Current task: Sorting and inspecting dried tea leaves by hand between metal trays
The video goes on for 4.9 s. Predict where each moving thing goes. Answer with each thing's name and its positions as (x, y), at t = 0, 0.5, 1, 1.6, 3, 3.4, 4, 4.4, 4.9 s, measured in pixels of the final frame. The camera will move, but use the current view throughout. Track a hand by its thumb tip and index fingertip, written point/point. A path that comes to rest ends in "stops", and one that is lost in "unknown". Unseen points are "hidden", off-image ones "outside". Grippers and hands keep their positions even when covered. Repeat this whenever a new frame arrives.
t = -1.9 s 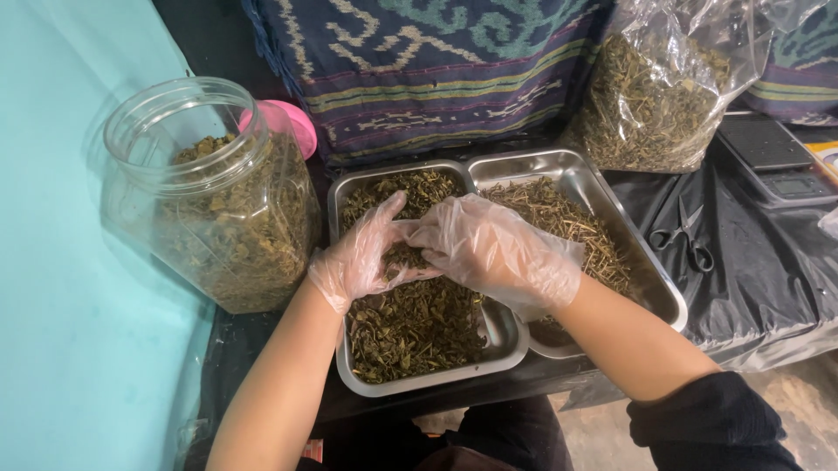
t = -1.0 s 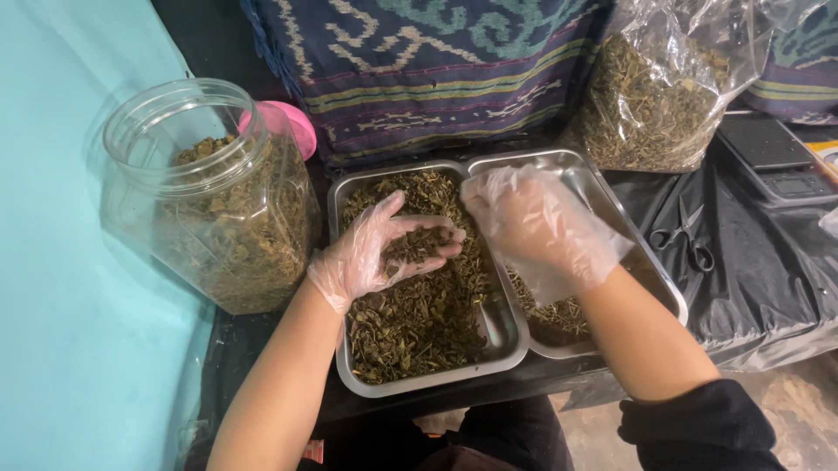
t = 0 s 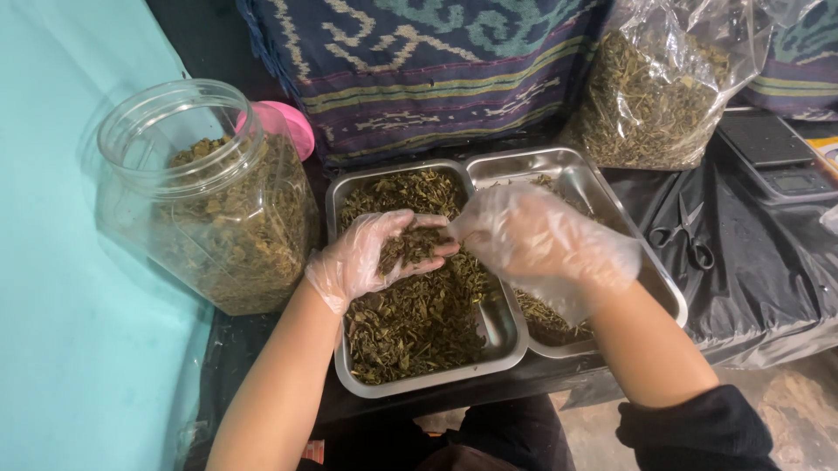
handful of dried tea leaves: (412, 247) (407, 248) (405, 251) (409, 250) (406, 252) (400, 259) (405, 254) (403, 259) (399, 260)
left hand: (413, 213)/(447, 217) (415, 198)/(449, 220) (420, 242)/(434, 221) (410, 199)/(450, 223) (400, 185)/(447, 217) (393, 191)/(436, 220) stops
right hand: (459, 228)/(457, 229) (447, 235)/(438, 232) (434, 247)/(430, 231) (509, 190)/(506, 211) (426, 229)/(432, 244) (415, 250)/(409, 239) (418, 223)/(423, 243) (414, 236)/(418, 246) (408, 243)/(413, 242)

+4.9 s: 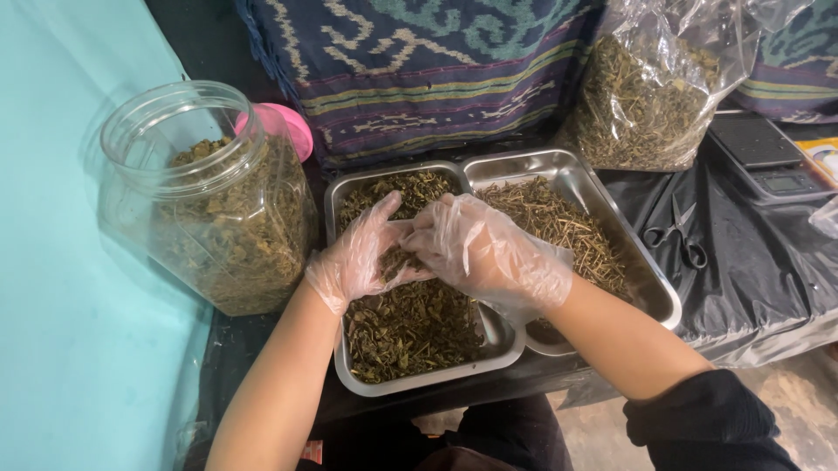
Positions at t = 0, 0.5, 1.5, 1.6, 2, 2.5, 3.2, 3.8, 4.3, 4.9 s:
handful of dried tea leaves: (398, 260) (397, 264) (410, 247) (411, 248) (401, 254) (389, 262) (406, 238) hidden hidden hidden
left hand: (392, 194)/(440, 222) (385, 194)/(429, 227) (395, 186)/(447, 223) (396, 186)/(447, 222) (404, 239)/(441, 230) (392, 182)/(446, 212) (395, 188)/(434, 211) (376, 146)/(359, 197) (157, 43)/(162, 48) (213, 124)/(207, 86)
right hand: (407, 243)/(412, 243) (395, 250)/(400, 239) (508, 201)/(505, 216) (501, 209)/(496, 212) (438, 242)/(416, 229) (418, 257)/(409, 256) (467, 254)/(472, 257) (443, 239)/(458, 265) (450, 243)/(466, 276) (452, 246)/(469, 271)

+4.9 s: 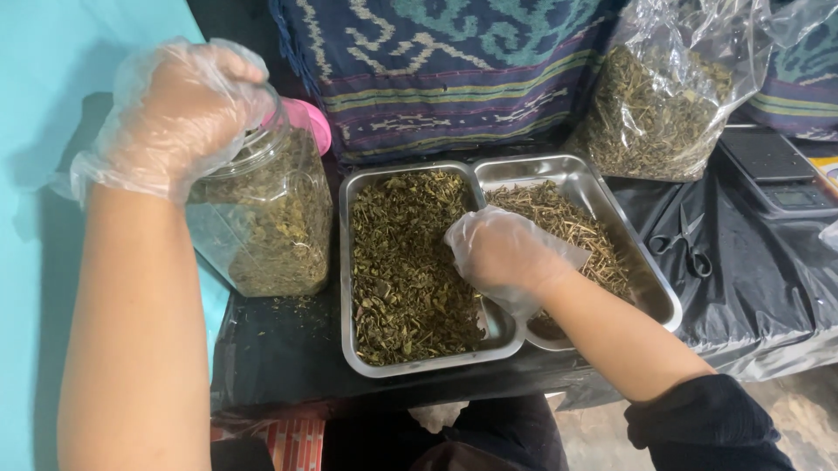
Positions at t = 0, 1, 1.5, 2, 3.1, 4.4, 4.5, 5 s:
handful of dried tea leaves: hidden hidden (441, 239) (436, 235) (436, 228) (432, 240) (417, 244) (414, 247)
left hand: (249, 113)/(246, 77) (474, 315)/(455, 220) (438, 256)/(445, 219) (437, 204)/(438, 202) (417, 194)/(445, 217) (421, 198)/(449, 226) (425, 195)/(452, 217) (413, 193)/(415, 216)
right hand: (463, 239)/(478, 264) (473, 223)/(471, 233) (481, 230)/(470, 223) (467, 259)/(477, 249) (460, 228)/(429, 208) (443, 248)/(423, 232) (434, 246)/(416, 225) (435, 256)/(436, 238)

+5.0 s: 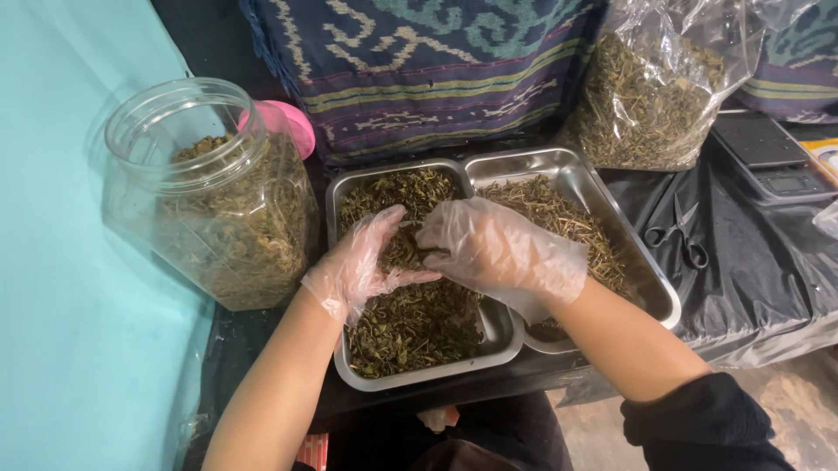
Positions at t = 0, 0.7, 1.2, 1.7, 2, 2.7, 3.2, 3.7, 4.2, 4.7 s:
handful of dried tea leaves: (403, 251) (408, 248) (398, 259) (404, 259) (405, 253) (411, 249) (393, 267) (411, 249) (404, 260) (411, 253)
left hand: (399, 196)/(403, 218) (405, 206)/(447, 229) (389, 204)/(421, 230) (401, 193)/(435, 222) (396, 186)/(440, 225) (398, 194)/(448, 230) (392, 199)/(431, 228) (392, 193)/(442, 228) (395, 190)/(429, 229) (400, 191)/(443, 231)
right hand: (425, 262)/(425, 243) (488, 209)/(480, 210) (448, 236)/(440, 235) (410, 243)/(411, 252) (425, 239)/(409, 228) (498, 210)/(506, 206) (423, 239)/(408, 238) (465, 217)/(459, 224) (434, 227)/(436, 217) (438, 227)/(429, 225)

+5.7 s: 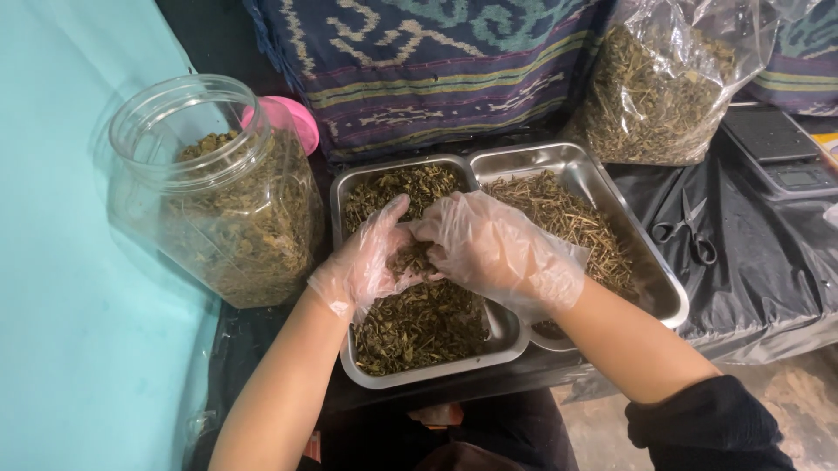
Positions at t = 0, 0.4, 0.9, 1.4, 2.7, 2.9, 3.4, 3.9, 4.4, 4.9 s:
handful of dried tea leaves: (411, 259) (414, 257) (421, 255) (426, 255) (425, 252) (423, 251) (413, 257) (418, 244) (404, 241) (415, 249)
left hand: (401, 194)/(442, 228) (407, 190)/(443, 224) (414, 192)/(455, 232) (417, 184)/(451, 226) (402, 184)/(454, 224) (398, 187)/(453, 223) (399, 192)/(440, 224) (402, 192)/(447, 216) (414, 226)/(435, 210) (413, 204)/(442, 227)
right hand: (422, 254)/(430, 242) (423, 246)/(426, 245) (441, 240)/(437, 240) (455, 218)/(441, 219) (474, 194)/(458, 204) (487, 201)/(467, 207) (434, 262)/(437, 257) (517, 214)/(529, 220) (475, 221)/(491, 218) (467, 235)/(464, 240)

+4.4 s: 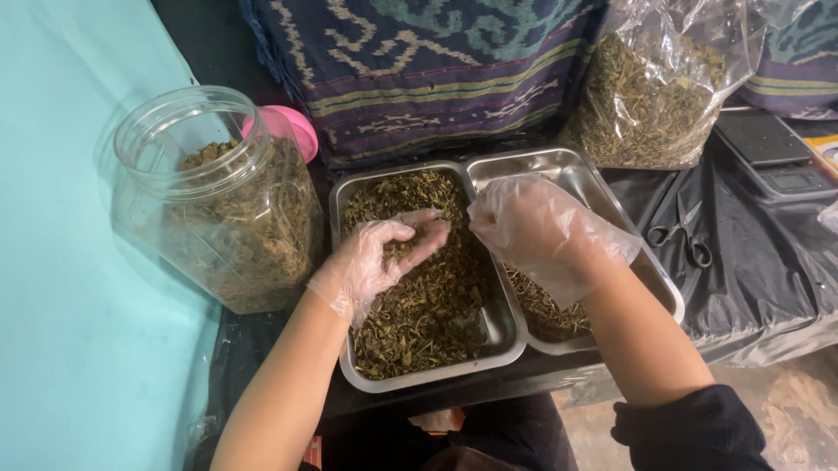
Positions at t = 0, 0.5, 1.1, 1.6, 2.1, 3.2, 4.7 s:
handful of dried tea leaves: (402, 246) (413, 253) (403, 257) (406, 263) (408, 263) (413, 264) (410, 255)
left hand: (411, 231)/(432, 215) (409, 209)/(439, 232) (413, 199)/(438, 229) (416, 200)/(443, 237) (418, 199)/(450, 236) (415, 205)/(445, 245) (395, 206)/(430, 235)
right hand: (471, 226)/(487, 223) (463, 239)/(461, 244) (445, 271)/(441, 273) (433, 274)/(439, 262) (434, 267)/(437, 255) (441, 244)/(431, 248) (459, 245)/(442, 238)

